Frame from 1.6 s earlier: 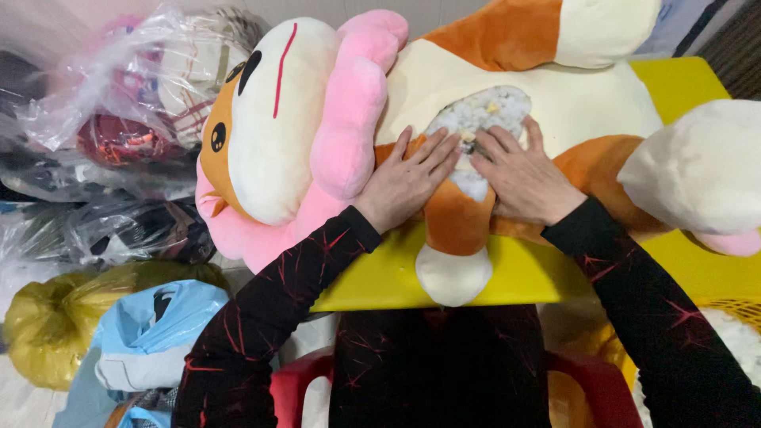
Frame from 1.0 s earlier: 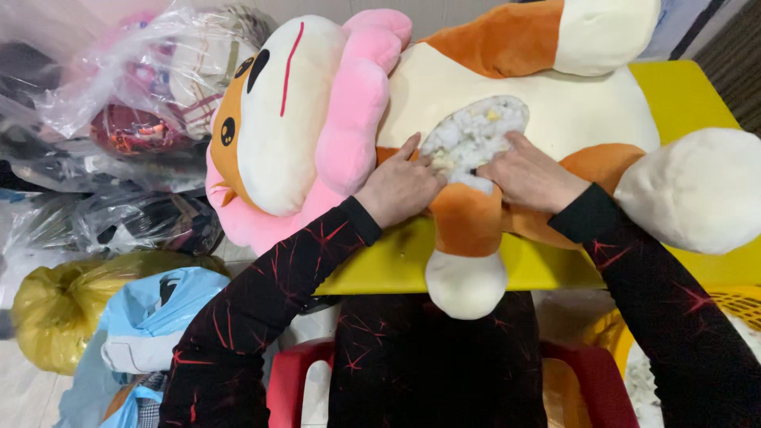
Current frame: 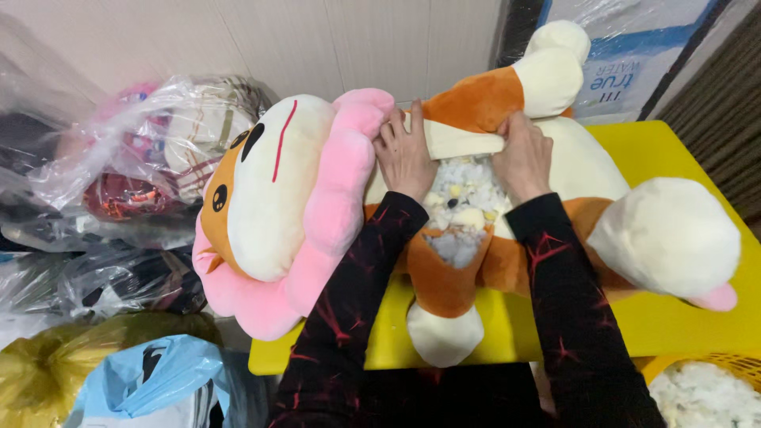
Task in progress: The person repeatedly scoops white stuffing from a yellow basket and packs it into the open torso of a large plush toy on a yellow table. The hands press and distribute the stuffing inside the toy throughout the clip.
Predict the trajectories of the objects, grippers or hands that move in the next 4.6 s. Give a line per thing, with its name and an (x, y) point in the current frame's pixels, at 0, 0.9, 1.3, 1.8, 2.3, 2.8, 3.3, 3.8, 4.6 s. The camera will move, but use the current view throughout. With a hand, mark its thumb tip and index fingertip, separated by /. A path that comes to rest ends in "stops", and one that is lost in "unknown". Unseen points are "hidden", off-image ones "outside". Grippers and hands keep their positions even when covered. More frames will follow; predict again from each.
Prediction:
orange and cream plush lion with pink mane: (433, 196) (434, 194) (438, 198) (438, 189) (447, 188) (439, 185) stops
left hand: (424, 155)/(416, 102) (452, 109)/(442, 107) (462, 92)/(435, 84) (444, 136)/(424, 106) (471, 166)/(483, 115) (470, 219)/(477, 193) (531, 244)/(471, 246) (561, 285)/(575, 265) outside
right hand: (503, 140)/(509, 133) (470, 122)/(497, 91) (474, 163)/(516, 85) (476, 137)/(513, 72) (495, 153)/(537, 77) (547, 297)/(532, 256) (691, 422)/(687, 383) outside outside

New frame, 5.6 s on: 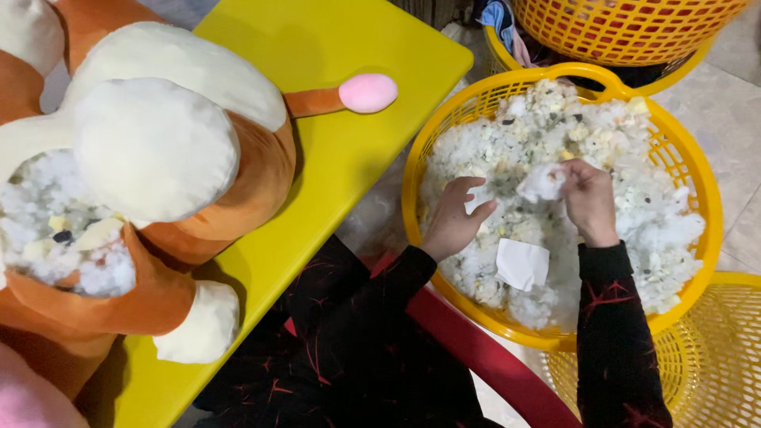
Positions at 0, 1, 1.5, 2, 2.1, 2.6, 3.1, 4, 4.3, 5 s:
orange and cream plush lion with pink mane: (53, 226) (53, 226) (53, 226) (29, 234) (11, 243) outside (12, 243) (6, 234) (64, 207) (17, 236)
handful of white stuffing: (542, 182) (28, 264) outside hidden hidden hidden hidden hidden hidden hidden
left hand: (495, 207)/(484, 181) outside (13, 297)/outside (58, 289)/(53, 289) (62, 295)/(50, 292) outside (61, 240)/(33, 205) (57, 229)/(28, 195) (96, 193)/(63, 164) (280, 274)/(280, 255)
right hand: (563, 179)/(551, 173) (71, 251)/(35, 238) (118, 240)/outside (127, 208)/(116, 208) (117, 219)/(100, 218) (11, 283)/outside (134, 233)/(51, 195) (74, 198)/(35, 170) (116, 188)/(108, 160) (530, 205)/(533, 162)

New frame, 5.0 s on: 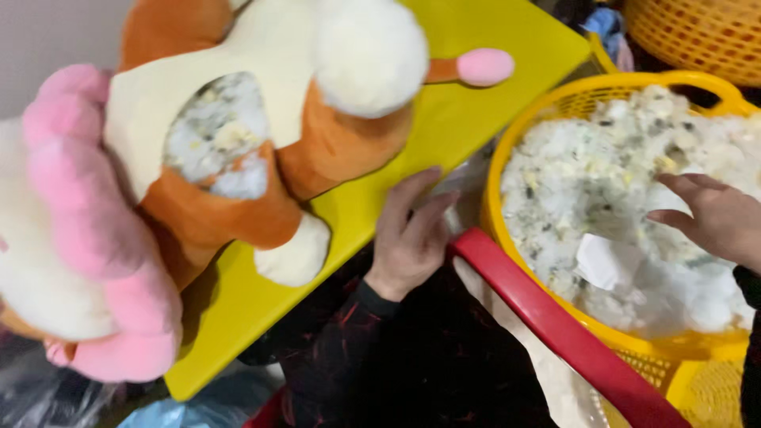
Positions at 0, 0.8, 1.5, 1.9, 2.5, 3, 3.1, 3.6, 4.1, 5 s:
orange and cream plush lion with pink mane: (188, 149) (188, 149) (188, 149) (188, 149) (188, 149) (188, 149) (188, 149) (226, 153) (218, 154) (218, 154)
handful of white stuffing: hidden (661, 233) (552, 219) (243, 164) (200, 138) hidden hidden hidden hidden hidden
left hand: (435, 214)/(449, 192) (609, 233)/(623, 217) (551, 213)/(552, 175) (232, 164)/(209, 122) (186, 171)/(182, 122) (213, 193)/(210, 149) (224, 199)/(219, 147) (234, 192)/(226, 189) (311, 203)/(311, 162) (572, 268)/(579, 233)
right hand: (645, 217)/(654, 176) (653, 248)/(663, 212) (537, 242)/(549, 175) (266, 167)/(230, 141) (225, 137)/(190, 108) (258, 157)/(214, 153) (297, 167)/(232, 140) (309, 168)/(316, 140) (462, 227)/(429, 188) (647, 223)/(647, 213)

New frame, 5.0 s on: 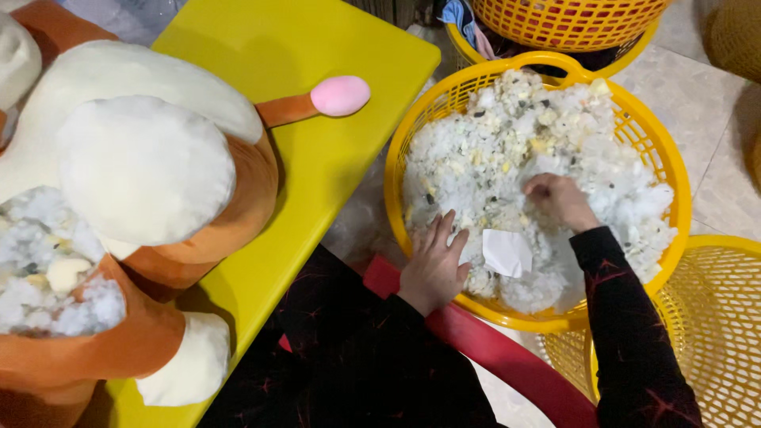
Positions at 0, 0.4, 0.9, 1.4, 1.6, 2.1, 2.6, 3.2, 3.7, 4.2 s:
orange and cream plush lion with pink mane: (50, 256) (50, 256) (50, 256) (50, 256) (50, 256) (50, 256) (50, 256) (50, 256) (19, 257) outside
handful of white stuffing: (530, 190) (525, 182) (457, 205) (474, 199) (498, 188) (495, 210) (87, 284) outside hidden hidden
left hand: (468, 267)/(466, 230) (464, 258)/(461, 230) (452, 235)/(441, 208) (477, 188)/(474, 179) (469, 189)/(468, 173) (477, 213)/(479, 190) (25, 320)/(0, 290) (47, 301)/outside (46, 272)/(2, 262) (9, 298)/(5, 273)
right hand: (528, 195)/(527, 185) (510, 199)/(518, 161) (473, 203)/(471, 199) (481, 225)/(485, 183) (526, 207)/(546, 157) (505, 225)/(494, 195) (131, 278)/(117, 251) outside (90, 272)/(147, 231) (77, 257)/(39, 233)

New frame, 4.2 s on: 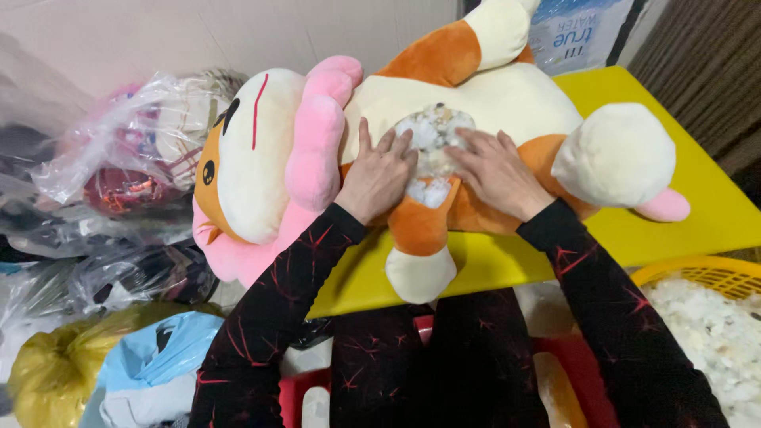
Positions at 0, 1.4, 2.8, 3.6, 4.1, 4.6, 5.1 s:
orange and cream plush lion with pink mane: (400, 149) (384, 147) stops
handful of white and yellow stuffing: hidden hidden (737, 383) (414, 136) (420, 127) (414, 122) hidden
left hand: (403, 167)/(408, 153) (575, 307)/(600, 289) (717, 376)/(696, 318) (392, 167)/(406, 124) (393, 148)/(401, 122) (411, 163)/(403, 132) (398, 154)/(387, 142)
right hand: (454, 174)/(448, 148) (644, 335)/(638, 285) outside (418, 157)/(425, 109) (434, 141)/(444, 106) (418, 162)/(413, 133) (417, 164)/(444, 163)

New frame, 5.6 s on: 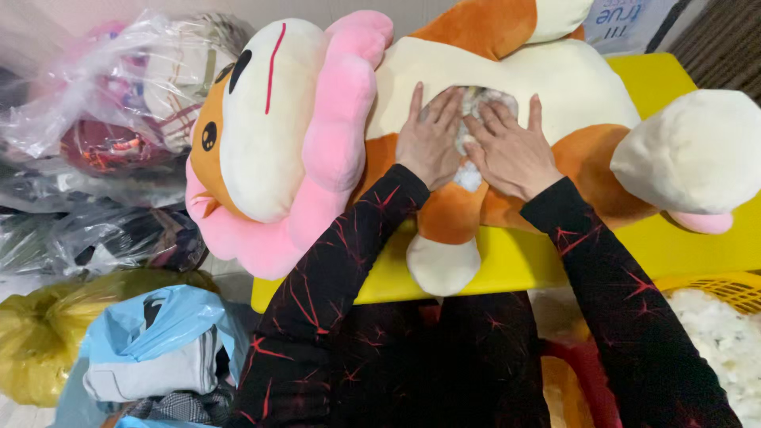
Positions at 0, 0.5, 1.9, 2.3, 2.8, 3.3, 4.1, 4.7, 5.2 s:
handful of white stuffing with dark scrap: hidden hidden (739, 413) outside outside outside (495, 118) (484, 108) (476, 100)
left hand: (458, 151)/(456, 101) (447, 151)/(459, 127) (729, 420)/(732, 372) (751, 397)/(736, 382) outside/(749, 382) outside (472, 127)/(498, 85) (460, 147)/(456, 110) (461, 145)/(467, 108)
right hand: (469, 144)/(471, 113) (525, 174)/(520, 139) outside/(744, 414) outside outside outside (502, 112)/(498, 87) (506, 124)/(506, 107) (478, 134)/(479, 113)

